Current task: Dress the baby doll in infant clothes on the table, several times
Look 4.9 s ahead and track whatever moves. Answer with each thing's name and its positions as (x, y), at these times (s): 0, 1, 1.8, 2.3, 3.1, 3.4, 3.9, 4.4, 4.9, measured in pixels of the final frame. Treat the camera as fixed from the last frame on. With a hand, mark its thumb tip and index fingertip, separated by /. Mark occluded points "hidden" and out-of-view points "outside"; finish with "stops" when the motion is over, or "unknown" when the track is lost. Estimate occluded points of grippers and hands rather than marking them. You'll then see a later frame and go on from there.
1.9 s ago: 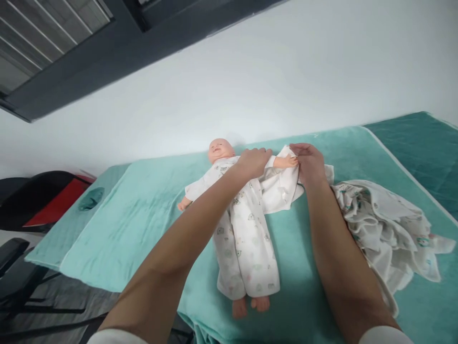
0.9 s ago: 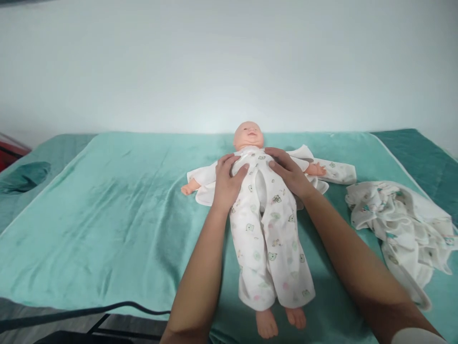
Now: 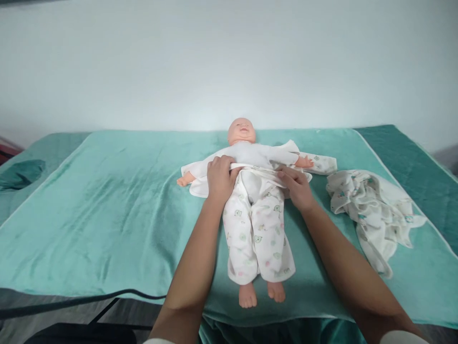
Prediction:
white baby pants with pale print: (256, 220) (256, 222) (251, 211) (250, 199) (252, 208) (252, 210) (253, 212) (252, 210) (256, 218)
left hand: (238, 166)/(235, 167) (238, 206)/(232, 196) (233, 183)/(228, 178) (233, 171)/(229, 172) (238, 203)/(234, 206) (238, 204)/(234, 200) (237, 214)/(233, 219) (239, 221)/(235, 225) (237, 222)/(235, 223)
right hand: (275, 171)/(289, 184) (270, 184)/(273, 190) (260, 199)/(266, 190) (260, 177)/(264, 177) (271, 199)/(272, 202) (263, 212)/(268, 205) (257, 213)/(266, 203) (265, 215)/(270, 215) (262, 265)/(268, 224)

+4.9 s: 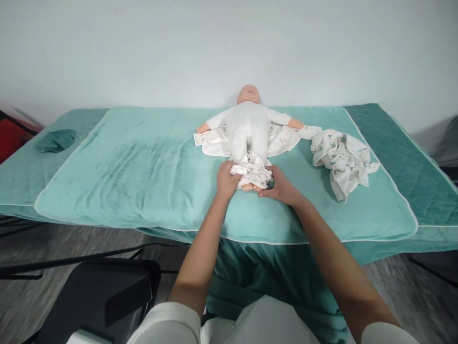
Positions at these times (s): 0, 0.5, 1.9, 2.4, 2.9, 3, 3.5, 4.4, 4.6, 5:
baby doll: (249, 122) (249, 122) (249, 122) (249, 122) (249, 122) (249, 122) (249, 122) (237, 124) (207, 118) (173, 127)
white baby pants with pale print: (253, 174) (252, 174) (249, 167) (254, 164) (233, 65) (242, 109) (211, 180) (209, 187) stops
left hand: (238, 172)/(236, 172) (242, 184)/(243, 185) (240, 137)/(238, 126) (213, 114)/(191, 115) (260, 89)/(246, 72) (260, 142)/(251, 128) (222, 163)/(212, 151) (228, 117)/(230, 123) (194, 113)/(199, 122) (163, 128)/(168, 132)
right hand: (256, 194)/(261, 171) (256, 191)/(263, 177) (254, 126)/(266, 132) (283, 105)/(304, 118) unknown

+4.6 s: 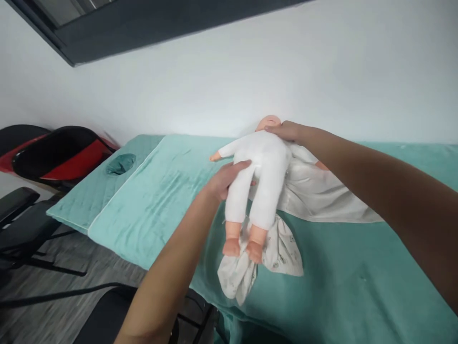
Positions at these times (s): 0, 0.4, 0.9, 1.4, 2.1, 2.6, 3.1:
baby doll: (262, 160) (220, 161) (224, 161) stops
white baby shirt with pale print: (318, 196) (318, 196) (318, 196) (332, 212) (442, 280) (286, 303) outside
white baby pants with pale print: (265, 256) (265, 256) (265, 256) (301, 239) (436, 301) (287, 311) outside
left hand: (255, 160)/(255, 166) (213, 167)/(216, 170) (213, 190)/(211, 184) (300, 243)/(304, 233) (410, 262)/(406, 223) (261, 301)/(245, 278) outside
right hand: (269, 130)/(275, 136) (225, 135)/(234, 130) (289, 143)/(293, 154) (322, 204)/(314, 202) (414, 282)/(381, 243) outside/(297, 329) (312, 315)/(296, 296)

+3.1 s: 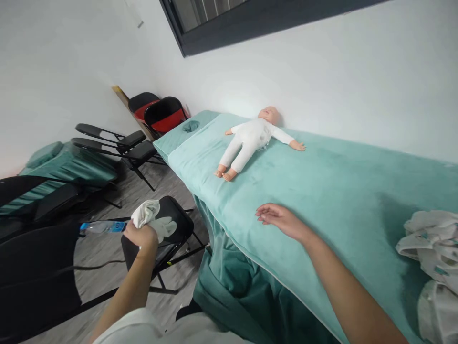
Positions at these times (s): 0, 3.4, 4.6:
white baby pants with pale print: (153, 222) (167, 219) (167, 219)
white baby shirt with teal print: (437, 272) (437, 272) (370, 224)
white baby pants with teal print: (444, 239) (444, 239) (431, 205)
left hand: (153, 218)/(144, 213) (278, 291)/(273, 294) (352, 202)/(346, 194)
right hand: (258, 216)/(257, 213) outside (404, 202)/(380, 194)

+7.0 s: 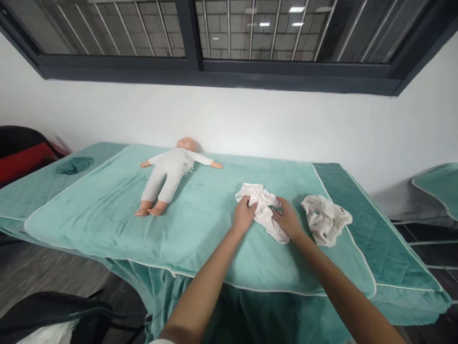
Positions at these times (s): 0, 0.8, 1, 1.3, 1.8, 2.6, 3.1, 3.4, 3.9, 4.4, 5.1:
white baby shirt with teal print: (263, 207) (249, 190) (251, 184) (251, 186) (242, 216) (243, 209) (243, 202) (244, 198) (244, 199) (245, 195) (245, 194)
left hand: (256, 203)/(254, 204) (235, 170)/(240, 167) (214, 169)/(222, 164) (203, 165)/(203, 160) (226, 192)/(226, 187) (234, 188)/(226, 177) (234, 183)/(227, 174) (235, 180)/(228, 173) (236, 178)/(229, 172) (237, 176)/(231, 171) (240, 187)/(231, 180)
right hand: (275, 208)/(275, 197) (270, 170)/(262, 167) (283, 170)/(273, 165) (298, 173)/(287, 169) (257, 198)/(250, 188) (246, 193)/(254, 180) (248, 186)/(254, 176) (249, 184)/(254, 175) (249, 183)/(255, 174) (250, 178)/(255, 172) (244, 186)/(249, 179)

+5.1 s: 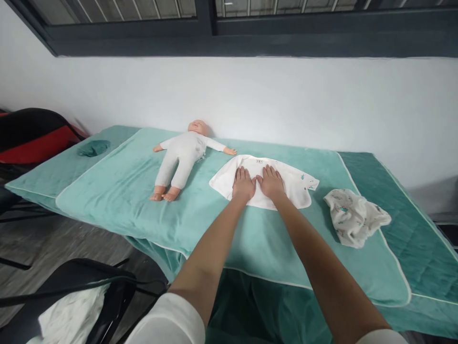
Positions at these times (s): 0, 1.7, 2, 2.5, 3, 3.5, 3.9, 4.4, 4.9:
white baby shirt with teal print: (259, 183) (264, 184) (263, 184) (266, 184) (268, 185) (270, 185) (269, 185) (267, 184) (261, 184)
left hand: (254, 177)/(245, 169) (237, 175)/(241, 165) (221, 180)/(217, 177) (228, 182)/(233, 182) (223, 183)/(220, 175) (205, 171)/(212, 168) (209, 175)/(215, 166) (227, 182)/(222, 174) (210, 185)/(209, 180)
right hand: (258, 176)/(264, 168) (247, 161)/(249, 158) (237, 163)/(241, 160) (238, 163)/(240, 160) (242, 171)/(241, 168) (247, 163)/(247, 167) (245, 160)/(249, 165) (237, 165)/(236, 164) (257, 168)/(256, 160)

